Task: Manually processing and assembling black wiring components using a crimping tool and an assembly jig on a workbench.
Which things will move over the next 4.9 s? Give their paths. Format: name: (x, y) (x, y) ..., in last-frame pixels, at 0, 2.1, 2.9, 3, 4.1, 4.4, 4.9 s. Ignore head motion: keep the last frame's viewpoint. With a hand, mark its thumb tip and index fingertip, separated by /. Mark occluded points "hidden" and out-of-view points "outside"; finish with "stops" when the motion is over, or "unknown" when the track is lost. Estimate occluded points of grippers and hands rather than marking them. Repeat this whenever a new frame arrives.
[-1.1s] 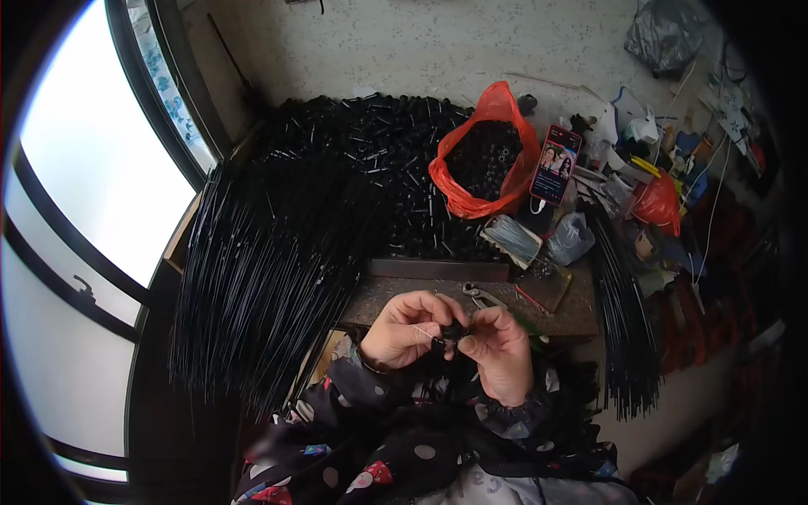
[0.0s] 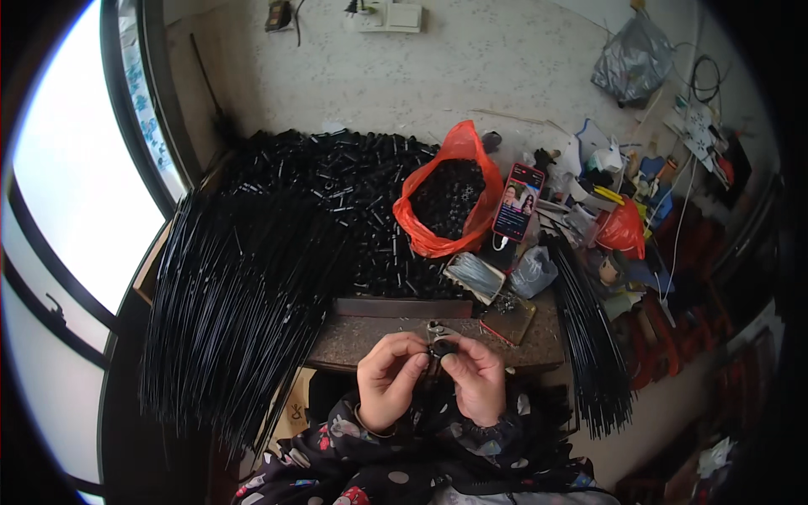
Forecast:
green-handled pliers: (457, 341) (442, 354) (402, 408) (406, 407) (419, 388) (417, 394) (427, 396)
black rib bundle with hub: (438, 356) (394, 370) (350, 357) (352, 358) (361, 363) (371, 358) (386, 356)
left hand: (425, 358)/(424, 351) (387, 352)/(420, 347) (358, 342)/(382, 327) (366, 345)/(385, 327) (411, 401)/(392, 337) (424, 384)/(406, 342) (427, 355)/(415, 334)
right hand: (445, 358)/(443, 337) (454, 396)/(453, 387) (436, 438)/(428, 426) (429, 439)/(422, 421) (452, 395)/(455, 368) (432, 432)/(417, 411) (423, 433)/(421, 430)

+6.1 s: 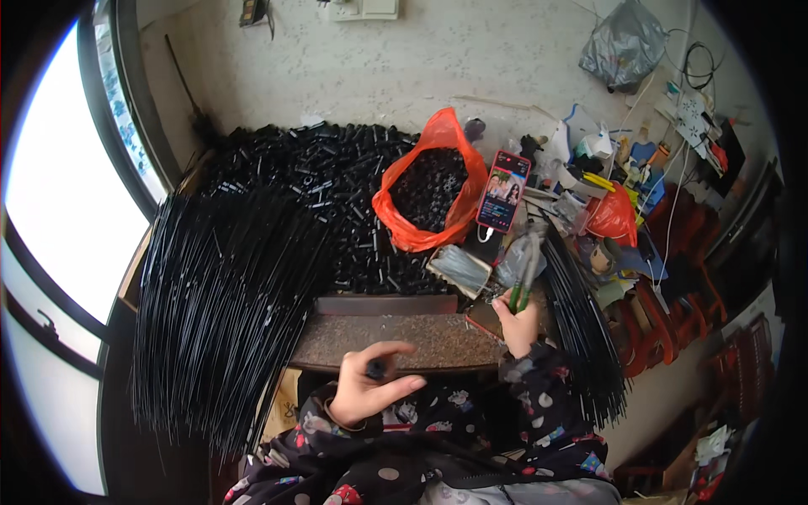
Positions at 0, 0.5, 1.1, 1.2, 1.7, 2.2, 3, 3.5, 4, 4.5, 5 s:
green-handled pliers: (525, 271) (490, 326) (505, 377) (477, 320) (410, 413) (410, 405) (431, 342) (441, 342) stops
black rib bundle with hub: (376, 370) (407, 386) (396, 387) (381, 392) (346, 371) (343, 370) (318, 382) (314, 386) (603, 291) hidden hidden
left hand: (418, 382)/(410, 346) (455, 401)/(431, 339) (439, 409)/(427, 340) (415, 403)/(411, 342) (393, 386)/(381, 350) (387, 375)/(373, 353) (331, 381)/(362, 361) (175, 357)/(215, 286) (237, 332)/(274, 293) (256, 333)/(296, 327) (271, 340)/(292, 342)
right hand: (491, 303)/(501, 297) (429, 384)/(446, 363) (408, 389)/(434, 373) (416, 384)/(429, 367) (430, 439)/(404, 418) (428, 429)/(415, 403) (436, 362)/(454, 347) (416, 404)/(415, 359) (603, 319)/(613, 306) (502, 308)/(498, 292) (504, 314)/(497, 307)

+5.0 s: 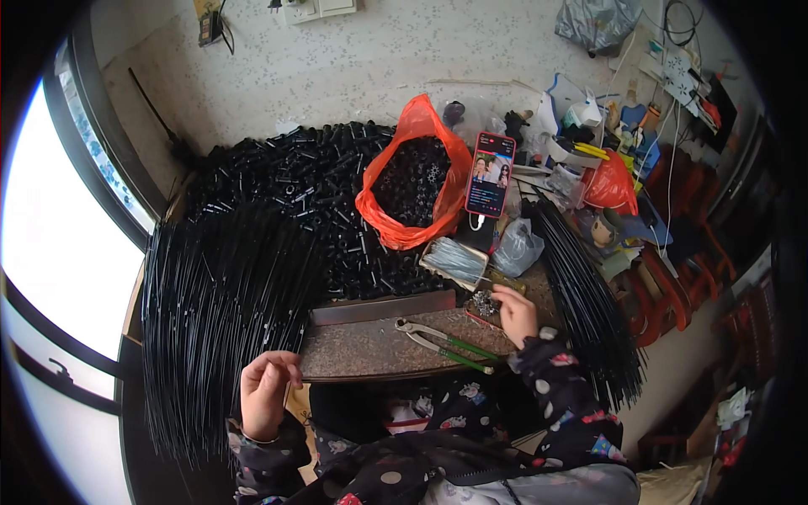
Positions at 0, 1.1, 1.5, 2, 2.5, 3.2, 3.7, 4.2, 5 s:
bundle of thin black ribs: hidden hidden (178, 302) (152, 242) (247, 189) (346, 250) (397, 342) (379, 329) (389, 334)
left hand: (266, 364)/(289, 362) (190, 347)/(189, 348) (183, 314)/(179, 315) (159, 275)/(156, 285) (271, 196)/(270, 209) (365, 278)/(379, 262) (400, 399)/(410, 389) (400, 378)/(388, 332) (402, 395)/(418, 384)
right hand: (506, 303)/(499, 296) (458, 289)/(457, 280) (453, 356)/(442, 340) (451, 352)/(442, 336) (454, 348)/(447, 332) (391, 395)/(383, 368) (416, 281)/(376, 310) (450, 308)/(386, 337) (390, 307)/(379, 305)

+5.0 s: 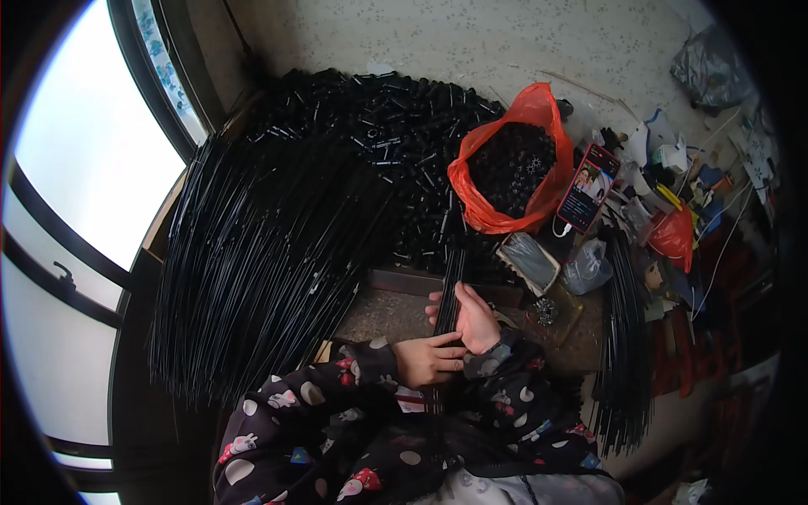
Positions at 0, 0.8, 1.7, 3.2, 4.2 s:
bundle of thin black ribs: (446, 316) (452, 307) (464, 294) (446, 317) (437, 328)
short silver wire: hidden hidden hidden (510, 366) (413, 469)
left hand: (437, 381)/(456, 375) (449, 378)/(469, 359) (472, 375)/(490, 358) (495, 379)/(506, 358) (444, 369)/(453, 318)
right hand: (457, 288)/(443, 283) (462, 389)/(451, 361) (518, 264)/(521, 263) (537, 378)/(530, 367) (458, 459)/(436, 457)

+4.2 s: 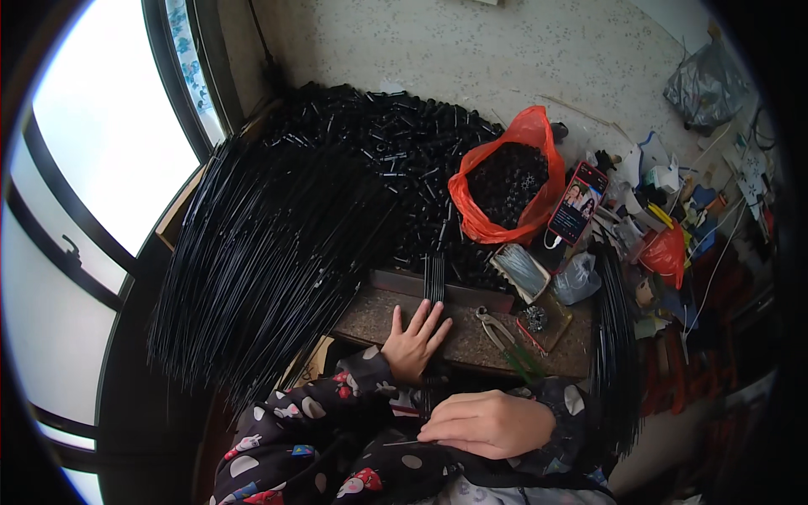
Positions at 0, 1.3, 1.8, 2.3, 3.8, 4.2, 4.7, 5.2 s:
left hand: (436, 370)/(447, 320) (419, 390)/(434, 341) (424, 393)/(432, 341) (426, 395)/(433, 341) unknown
right hand: (447, 436)/(427, 430) (467, 290)/(463, 288) (468, 290)/(462, 288) (474, 291)/(474, 284) (467, 293)/(462, 288) (457, 288)/(454, 285) (462, 291)/(457, 284) (433, 403)/(415, 386)

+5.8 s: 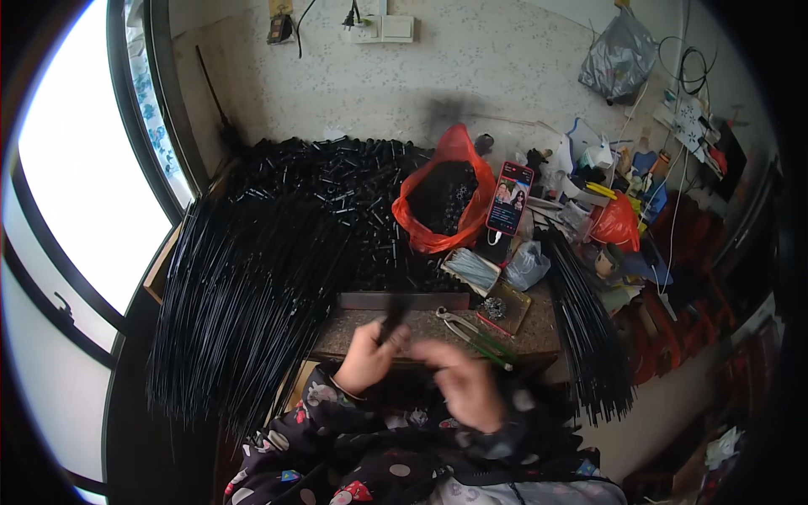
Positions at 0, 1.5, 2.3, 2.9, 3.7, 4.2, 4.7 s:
bundle of thin black ribs: (393, 322) (423, 381) (407, 384) (419, 406) (411, 413) stops
short silver wire: hidden (416, 347) (427, 357) (435, 365) (414, 365) stops
black plastic sleeve: hidden (393, 231) (361, 283) (377, 326) (371, 356) stops
left hand: (408, 332)/(405, 341) (394, 256)/(396, 252) (377, 291)/(373, 282) (397, 317)/(398, 318) (389, 368)/(395, 358) stops
right hand: (446, 374)/(433, 357) (429, 348)/(421, 347) (431, 352)/(422, 350) (417, 368)/(417, 365) (419, 365)/(422, 361) (417, 369)/(423, 363) unknown

